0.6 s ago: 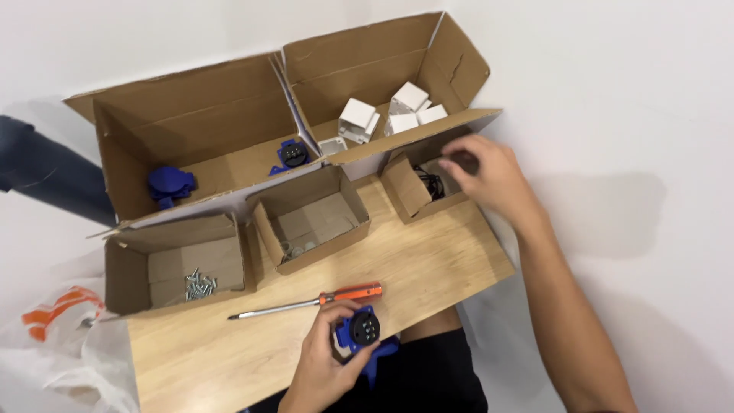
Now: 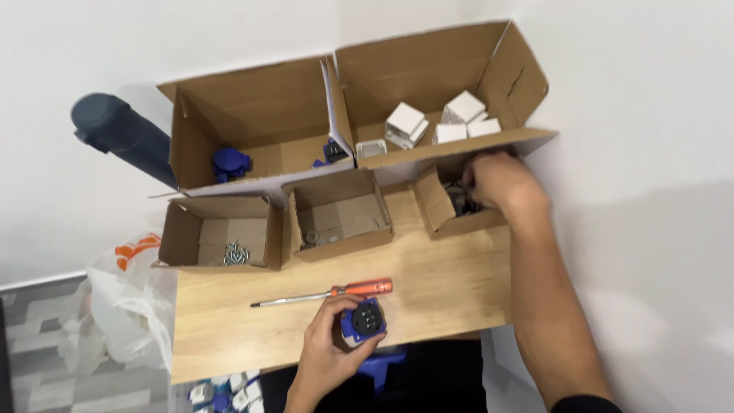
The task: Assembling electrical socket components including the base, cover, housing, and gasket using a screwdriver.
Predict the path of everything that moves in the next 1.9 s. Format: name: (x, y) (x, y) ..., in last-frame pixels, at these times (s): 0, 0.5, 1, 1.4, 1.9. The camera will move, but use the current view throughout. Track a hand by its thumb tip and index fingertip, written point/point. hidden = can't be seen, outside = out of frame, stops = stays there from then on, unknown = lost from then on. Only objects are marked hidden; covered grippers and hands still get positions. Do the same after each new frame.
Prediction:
black rubber gasket: hidden (466, 203) (388, 311) (363, 323) (361, 323)
right hand: (483, 191)/(466, 186) (488, 204)/(485, 197) (403, 315)/(406, 310) (379, 326)/(377, 328) (379, 331)/(377, 337)

